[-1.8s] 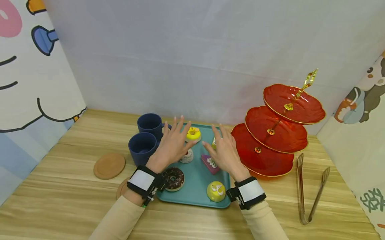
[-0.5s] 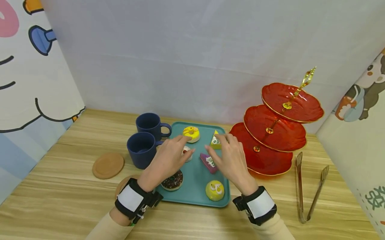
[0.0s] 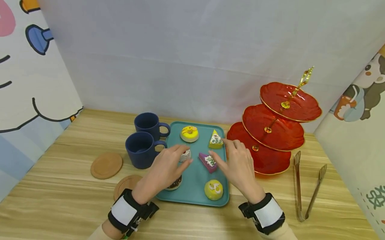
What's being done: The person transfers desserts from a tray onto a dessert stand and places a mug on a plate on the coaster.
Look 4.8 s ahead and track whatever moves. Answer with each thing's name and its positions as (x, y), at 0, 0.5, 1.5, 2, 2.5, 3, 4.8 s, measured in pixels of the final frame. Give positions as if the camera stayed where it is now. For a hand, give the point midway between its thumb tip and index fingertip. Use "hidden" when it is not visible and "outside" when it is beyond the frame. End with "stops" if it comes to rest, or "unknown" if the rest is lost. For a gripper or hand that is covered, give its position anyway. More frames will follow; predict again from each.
left hand: (190, 152) (187, 155) (177, 159) (169, 161) (166, 172) (167, 176) (167, 178)
right hand: (213, 146) (228, 151) (275, 164) (289, 175) (289, 184) unknown

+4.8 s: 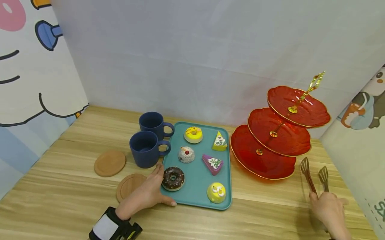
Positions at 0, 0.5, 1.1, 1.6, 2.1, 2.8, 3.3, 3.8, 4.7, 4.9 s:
metal tongs: hidden hidden (351, 172) (347, 150) (289, 144) (219, 171) (210, 183) (207, 184) stops

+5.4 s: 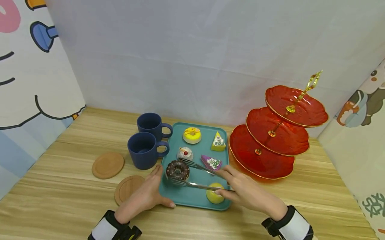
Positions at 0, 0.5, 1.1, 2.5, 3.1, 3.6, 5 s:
metal tongs: (208, 180) (221, 164) (247, 154) (258, 163) (259, 163) (258, 161) (218, 147)
chocolate sprinkled donut: (178, 171) (195, 146) (231, 136) (242, 146) stops
right hand: (211, 179) (223, 168) (247, 162) (257, 171) (257, 171) (257, 168) (221, 151)

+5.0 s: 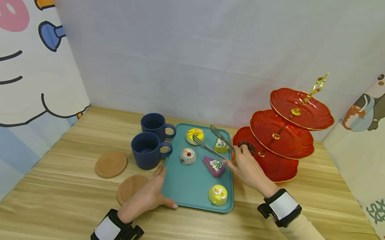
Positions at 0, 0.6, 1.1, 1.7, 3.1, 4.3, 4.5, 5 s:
metal tongs: (221, 149) (215, 148) (213, 147) (214, 147) (227, 150) (278, 174) (284, 179) (298, 183)
yellow glazed donut: (195, 137) (195, 137) (195, 137) (195, 137) (209, 133) (258, 154) (265, 158) (280, 162)
right hand: (224, 152) (215, 151) (213, 149) (212, 150) (228, 155) (273, 181) (281, 184) (292, 187)

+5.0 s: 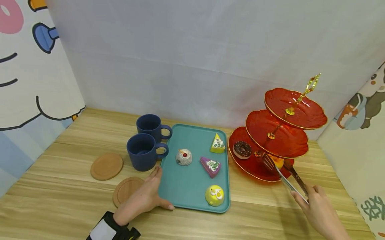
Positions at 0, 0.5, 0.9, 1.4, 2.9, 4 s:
metal tongs: (294, 182) (294, 177) (293, 175) (296, 176) (254, 186) (241, 200)
right hand: (288, 186) (290, 184) (288, 183) (291, 181) (256, 189) (242, 198)

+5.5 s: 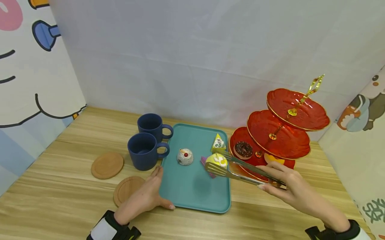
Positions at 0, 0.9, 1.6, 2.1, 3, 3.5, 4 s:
metal tongs: (248, 173) (295, 132) (312, 124) (309, 123) (311, 118) (309, 113) (289, 113)
round yellow cake with white icing: (217, 163) (269, 107) (291, 103) (286, 106) (282, 109) stops
right hand: (251, 174) (296, 140) (313, 132) (310, 131) (312, 126) (308, 124) (288, 126)

